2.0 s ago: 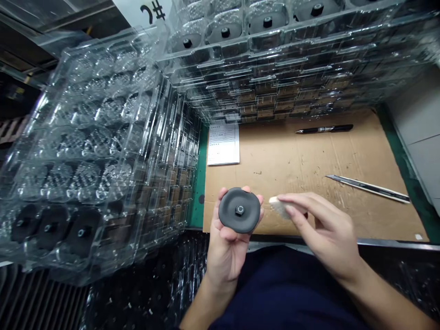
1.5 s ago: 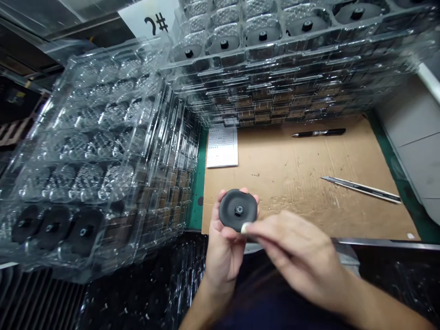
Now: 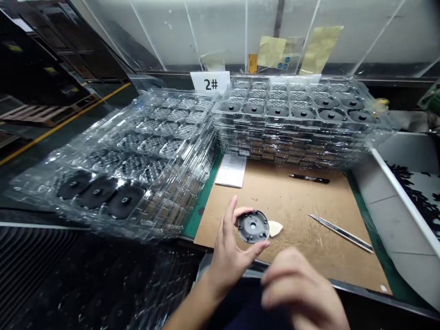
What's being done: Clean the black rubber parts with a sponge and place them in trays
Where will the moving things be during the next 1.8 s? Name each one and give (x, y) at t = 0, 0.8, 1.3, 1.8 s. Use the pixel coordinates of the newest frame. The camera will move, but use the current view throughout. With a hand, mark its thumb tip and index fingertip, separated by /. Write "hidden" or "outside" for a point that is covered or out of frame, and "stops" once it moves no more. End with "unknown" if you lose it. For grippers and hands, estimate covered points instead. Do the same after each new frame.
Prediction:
black rubber disc: (253, 225) (259, 149) (289, 102) (289, 104)
left hand: (265, 243)/(234, 200) (267, 137)/(266, 141) (304, 82)/(305, 83) (336, 256)/(343, 249)
right hand: (279, 303)/(258, 298) (269, 189)/(270, 203) (260, 193)/(262, 201) (260, 196)/(264, 198)

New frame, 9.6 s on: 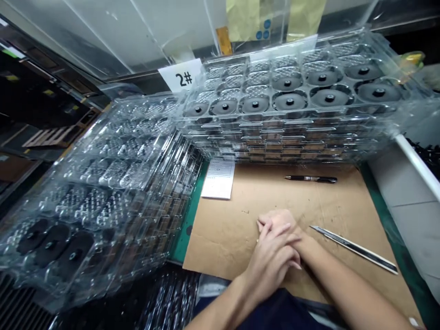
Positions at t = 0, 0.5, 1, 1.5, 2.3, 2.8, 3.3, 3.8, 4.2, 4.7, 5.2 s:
black rubber disc: hidden hidden hidden outside (251, 255) (249, 261) (237, 329) (219, 258) (217, 256) (223, 258) (224, 264)
cream wedge sponge: hidden (261, 248) (261, 248) (261, 248) (261, 248) (261, 248) (261, 248) (258, 253) (255, 267) (252, 272) (213, 263)
left hand: (299, 261)/(300, 266) (240, 240)/(239, 240) (238, 245)/(237, 250) (227, 230)/(232, 221) (242, 232)/(264, 224) (240, 235)/(262, 231) (228, 301)/outside (211, 268)/(220, 241) (208, 258)/(218, 236) (216, 263)/(225, 239) (225, 268)/(230, 240)
right hand: (259, 223)/(262, 226) (256, 215)/(264, 217) outside outside (250, 276)/(262, 233) (252, 276)/(255, 237) outside/(222, 297) (262, 256)/(262, 245) (255, 267)/(252, 254) (254, 271)/(248, 258) (229, 276)/(219, 257)

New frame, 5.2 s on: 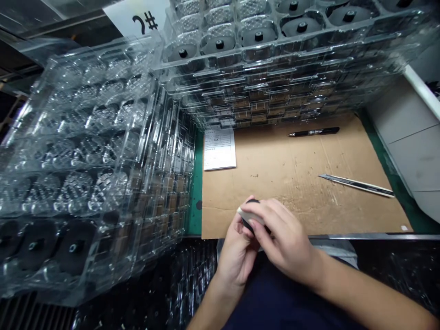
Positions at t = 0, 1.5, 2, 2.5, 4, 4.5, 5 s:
black rubber disc: (250, 218) (261, 243) (259, 219) (249, 226) (269, 237) (263, 234) (258, 231)
cream wedge sponge: (245, 214) hidden (277, 211) (238, 207) (269, 220) hidden hidden
left hand: (252, 221)/(249, 199) (267, 235)/(264, 214) (244, 228)/(256, 199) (251, 225)/(247, 198) (258, 238)/(270, 209) unknown
right hand: (264, 223)/(249, 208) (272, 223)/(250, 217) (282, 209)/(273, 204) (258, 228)/(240, 218) (293, 230)/(272, 213) (271, 218)/(252, 217) (272, 220)/(250, 220)

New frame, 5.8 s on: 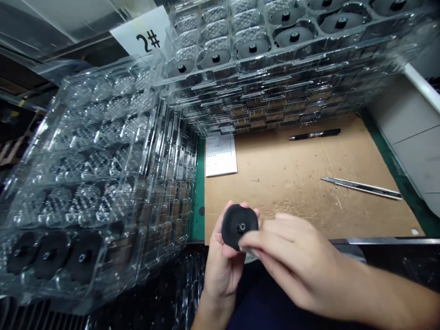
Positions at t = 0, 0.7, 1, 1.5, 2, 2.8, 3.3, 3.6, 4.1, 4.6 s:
black rubber disc: (241, 227) (250, 231) (255, 233) (255, 227) (248, 227) (254, 237) (253, 243) (253, 248) (248, 230) hidden
cream wedge sponge: hidden hidden (256, 197) (278, 196) (239, 242) (291, 204) (234, 242) (232, 226) (278, 198) (224, 233)
right hand: (250, 252)/(231, 244) (255, 230)/(238, 228) (264, 201)/(252, 197) (278, 205)/(268, 194) (257, 249)/(239, 239) (295, 206)/(286, 196) (259, 243)/(238, 248) (261, 227)/(240, 231) (279, 207)/(269, 195) (252, 255)/(230, 238)

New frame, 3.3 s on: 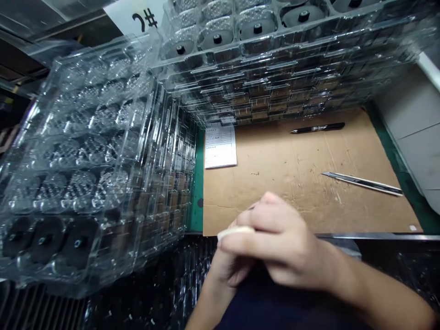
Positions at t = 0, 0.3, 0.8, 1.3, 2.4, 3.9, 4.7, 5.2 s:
black rubber disc: (253, 235) (252, 240) (248, 222) hidden (247, 221) (243, 216) (248, 215) (250, 215)
cream wedge sponge: (234, 233) (232, 218) (278, 192) (223, 225) (278, 196) stops
silver utility knife: (363, 183) (363, 183) (363, 183) (363, 183) (365, 186) (315, 239) (323, 238) (326, 237)
left hand: (244, 223)/(255, 215) (249, 227)/(256, 206) (235, 234)/(243, 199) unknown
right hand: (260, 235)/(238, 239) (262, 219)/(240, 223) (280, 200)/(269, 189) (252, 246)/(230, 229) (334, 180)/(332, 169) (283, 225)/(270, 206) (289, 225)/(276, 208) (289, 227)/(275, 213)

